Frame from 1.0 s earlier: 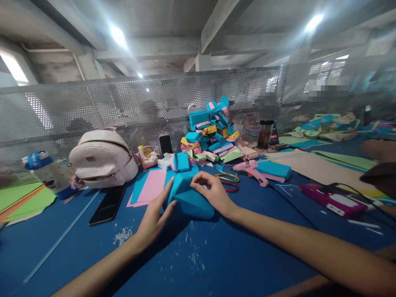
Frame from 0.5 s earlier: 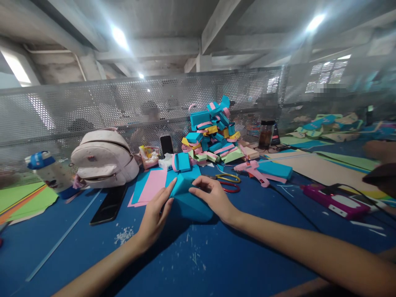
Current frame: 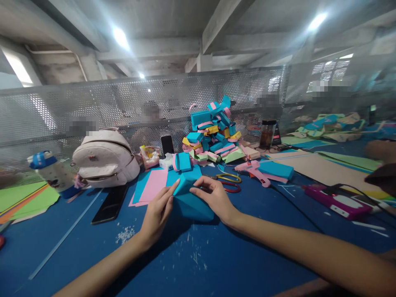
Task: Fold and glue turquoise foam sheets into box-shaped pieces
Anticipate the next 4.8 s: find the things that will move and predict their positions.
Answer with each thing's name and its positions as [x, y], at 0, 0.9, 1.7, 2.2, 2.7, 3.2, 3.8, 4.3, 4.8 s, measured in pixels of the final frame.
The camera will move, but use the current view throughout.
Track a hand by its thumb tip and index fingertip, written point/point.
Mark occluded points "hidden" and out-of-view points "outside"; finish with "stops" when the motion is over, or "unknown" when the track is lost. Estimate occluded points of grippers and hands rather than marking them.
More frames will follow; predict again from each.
folded turquoise foam sheet: [189, 199] [191, 204] [191, 194] [181, 188] [182, 187] [186, 190] [182, 185] [182, 186] [181, 189]
left hand: [173, 197]/[179, 181] [177, 194]/[175, 176] [179, 197]/[180, 180] [175, 199]/[170, 177] [174, 195]/[177, 185] [175, 191]/[180, 187] [174, 195]/[175, 182] [173, 194]/[173, 183] [172, 194]/[172, 185]
right hand: [190, 187]/[195, 188] [190, 186]/[193, 188] [189, 184]/[189, 185] [186, 191]/[181, 184] [184, 192]/[182, 181] [187, 187]/[183, 184] [189, 184]/[186, 183] [188, 189]/[187, 184] [190, 190]/[190, 191]

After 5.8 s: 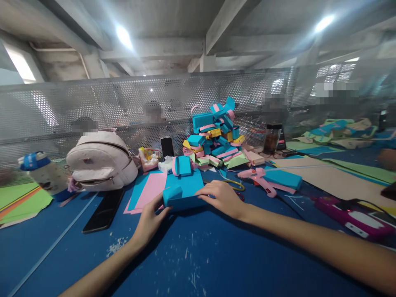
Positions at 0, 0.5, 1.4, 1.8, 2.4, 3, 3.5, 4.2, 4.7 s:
folded turquoise foam sheet: [182, 200] [181, 200] [180, 201] [182, 201] [178, 203] [178, 198] [175, 194] [178, 197] [189, 210]
left hand: [173, 205]/[175, 191] [167, 202]/[167, 185] [177, 219]/[158, 183] [178, 222]/[163, 185] [172, 211]/[170, 195] [165, 206]/[165, 188] [167, 203]/[169, 190] [170, 209]/[176, 193] [173, 212]/[172, 189]
right hand: [198, 197]/[193, 196] [179, 192]/[179, 187] [175, 183]/[175, 183] [178, 183]/[179, 183] [175, 191]/[175, 192] [176, 187]/[178, 187] [172, 185]/[171, 186] [184, 201]/[181, 199] [259, 190]/[263, 200]

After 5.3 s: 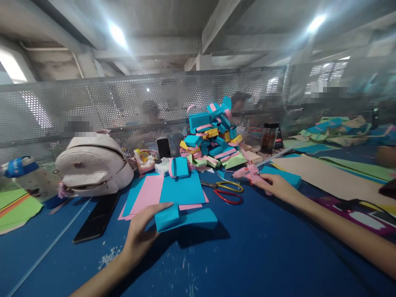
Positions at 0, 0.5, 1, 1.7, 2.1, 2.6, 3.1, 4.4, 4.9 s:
folded turquoise foam sheet: [183, 219] [168, 202] [171, 201] stops
pink hot glue gun: [251, 173] [206, 192] [199, 199] [198, 202] [198, 201] [201, 200] [203, 198] [210, 198] [210, 198]
left hand: [168, 222]/[171, 205] [159, 208]/[161, 197] [164, 209]/[166, 195] [166, 210]/[167, 195] [166, 210]/[167, 195] stops
right hand: [251, 180]/[256, 186] [207, 199]/[208, 208] [201, 204]/[197, 215] [199, 207]/[200, 218] [199, 206]/[205, 217] [201, 205]/[212, 221] [203, 203]/[219, 225] [210, 205]/[225, 225] [210, 203]/[220, 222]

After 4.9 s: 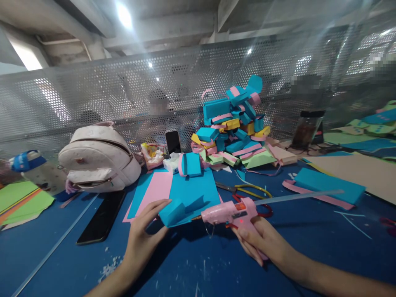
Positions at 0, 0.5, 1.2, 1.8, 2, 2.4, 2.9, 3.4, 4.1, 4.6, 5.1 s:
folded turquoise foam sheet: [179, 211] [179, 209] [177, 204] [177, 213] [177, 213] [179, 214] [186, 222] [188, 225] [190, 232] stops
pink hot glue gun: [235, 215] [231, 219] [241, 203] [284, 176] [288, 182] [296, 184] stops
left hand: [170, 220]/[172, 205] [171, 219]/[171, 204] [164, 217]/[163, 206] [163, 221]/[163, 207] [164, 221]/[164, 209] [164, 222]/[166, 209] [171, 231]/[173, 216] [176, 231]/[178, 213] [177, 240]/[184, 225] [178, 240]/[185, 230] [177, 242]/[184, 234]
right hand: [234, 224]/[247, 250] [234, 231]/[236, 246] [241, 213]/[243, 229] [281, 184]/[288, 191] [288, 192]/[293, 201] [316, 207]/[338, 221] [206, 234]/[203, 216] [199, 230]/[202, 228] [202, 241]/[204, 237] stops

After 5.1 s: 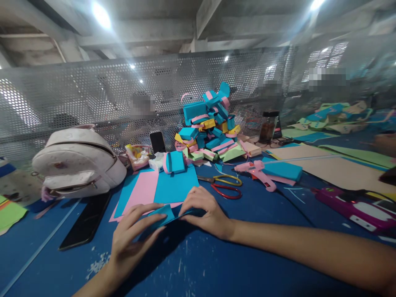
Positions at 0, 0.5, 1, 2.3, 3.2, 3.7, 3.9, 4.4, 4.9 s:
left hand: [160, 226]/[165, 216] [159, 225]/[165, 217] [158, 224]/[163, 212] [158, 220]/[155, 195] [162, 228]/[164, 208] stops
right hand: [179, 218]/[181, 217] [178, 218]/[181, 217] [180, 213]/[181, 212] [181, 208]/[181, 208] [181, 217]/[177, 211] [179, 219]/[181, 212] stops

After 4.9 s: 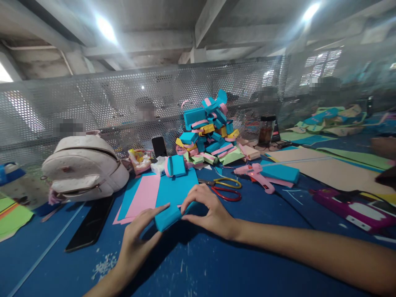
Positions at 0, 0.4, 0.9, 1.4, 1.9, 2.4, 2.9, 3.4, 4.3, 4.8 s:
left hand: [165, 226]/[167, 208] [165, 227]/[167, 208] [165, 228]/[169, 220] [165, 230]/[169, 224] [163, 229]/[169, 225] [165, 229]/[168, 226] [166, 231]/[171, 229] [165, 231]/[170, 229] [162, 225]/[166, 222] [158, 223]/[164, 222]
right hand: [182, 217]/[184, 212] [182, 215]/[185, 213] [181, 217]/[184, 215] [181, 219]/[183, 217] [181, 218]/[183, 217] [181, 219]/[183, 218] [179, 223]/[181, 220] [178, 223]/[179, 222] [179, 216]/[180, 216] [180, 213]/[182, 214]

